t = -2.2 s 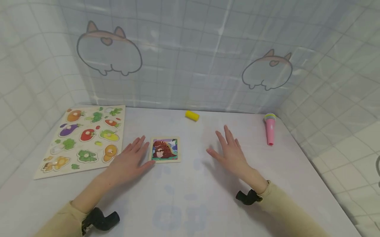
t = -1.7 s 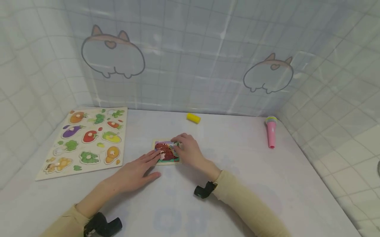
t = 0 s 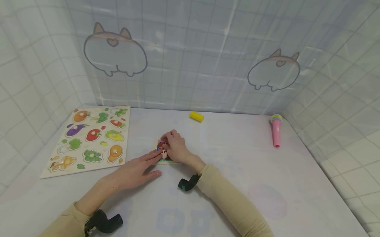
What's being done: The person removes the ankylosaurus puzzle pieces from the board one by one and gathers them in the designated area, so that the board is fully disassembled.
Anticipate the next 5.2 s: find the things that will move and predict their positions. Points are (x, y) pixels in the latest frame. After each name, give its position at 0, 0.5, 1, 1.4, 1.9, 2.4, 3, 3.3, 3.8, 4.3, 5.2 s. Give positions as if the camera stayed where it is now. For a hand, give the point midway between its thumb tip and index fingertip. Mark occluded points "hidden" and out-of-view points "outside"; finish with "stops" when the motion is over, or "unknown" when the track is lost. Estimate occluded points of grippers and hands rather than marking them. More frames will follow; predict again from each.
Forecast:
pink and brown corner puzzle piece: (162, 144) (162, 143) (163, 141) (178, 135) (199, 139) stops
right hand: (156, 143) (155, 141) (158, 140) (174, 134) (194, 136) (192, 139) (193, 140) (193, 140) (193, 140) (194, 139) (191, 134)

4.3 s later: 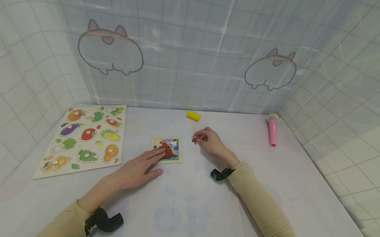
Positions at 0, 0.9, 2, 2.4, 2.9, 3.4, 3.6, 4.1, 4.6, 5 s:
pink and brown edge puzzle piece: (167, 142) (167, 142) (167, 142) (167, 142) (167, 142) (167, 141) (167, 140) (166, 141) (166, 142) (176, 132)
right hand: (191, 139) (187, 133) (160, 143) (162, 143) (163, 143) (161, 142) (161, 142) (160, 142) (159, 143) (171, 133)

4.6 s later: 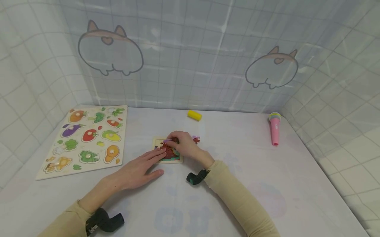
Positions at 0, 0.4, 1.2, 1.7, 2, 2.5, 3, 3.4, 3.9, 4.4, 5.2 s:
pink and brown edge puzzle piece: (167, 142) (177, 132) (207, 137) stops
left hand: (159, 164) (159, 164) (166, 162) (167, 162) stops
right hand: (160, 143) (172, 133) (203, 136) (203, 137) (204, 138) (204, 139) (204, 139) (204, 139) (202, 132) (173, 135) (169, 142)

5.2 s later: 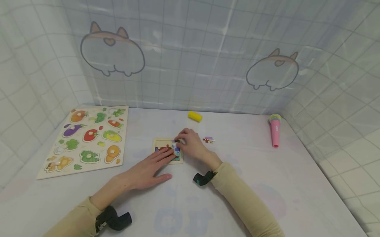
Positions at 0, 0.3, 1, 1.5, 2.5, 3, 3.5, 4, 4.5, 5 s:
white and green corner puzzle piece: (176, 144) (175, 143) (175, 143) (175, 143) (175, 143) (188, 137) (217, 136) (219, 140) stops
right hand: (169, 143) (169, 144) (170, 144) (169, 143) (169, 143) (183, 134) (213, 133) (215, 138) stops

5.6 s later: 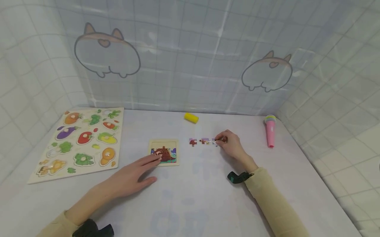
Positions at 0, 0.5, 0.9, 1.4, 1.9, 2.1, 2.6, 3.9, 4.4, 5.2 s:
blue and purple edge puzzle piece: (154, 151) (154, 151) (154, 151) (154, 151) (154, 152) (153, 152) (153, 152) (155, 148) (185, 142) (195, 148)
right hand: (211, 141) (212, 140) (184, 139) (149, 150) (150, 152) (151, 152) (151, 152) (152, 148) (181, 143) (192, 148)

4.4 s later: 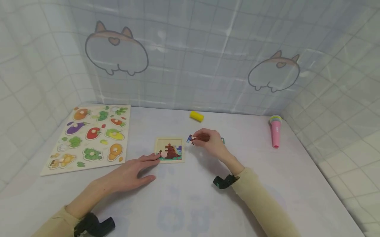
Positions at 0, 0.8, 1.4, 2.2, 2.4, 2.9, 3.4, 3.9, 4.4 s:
blue and purple edge puzzle piece: (191, 140) (200, 146) (198, 148) (199, 149) (198, 149) (199, 149) (199, 149) (201, 149) (203, 149)
right hand: (187, 141) (197, 147) (195, 149) (195, 150) (196, 150) (196, 151) (196, 151) (184, 147) (163, 146)

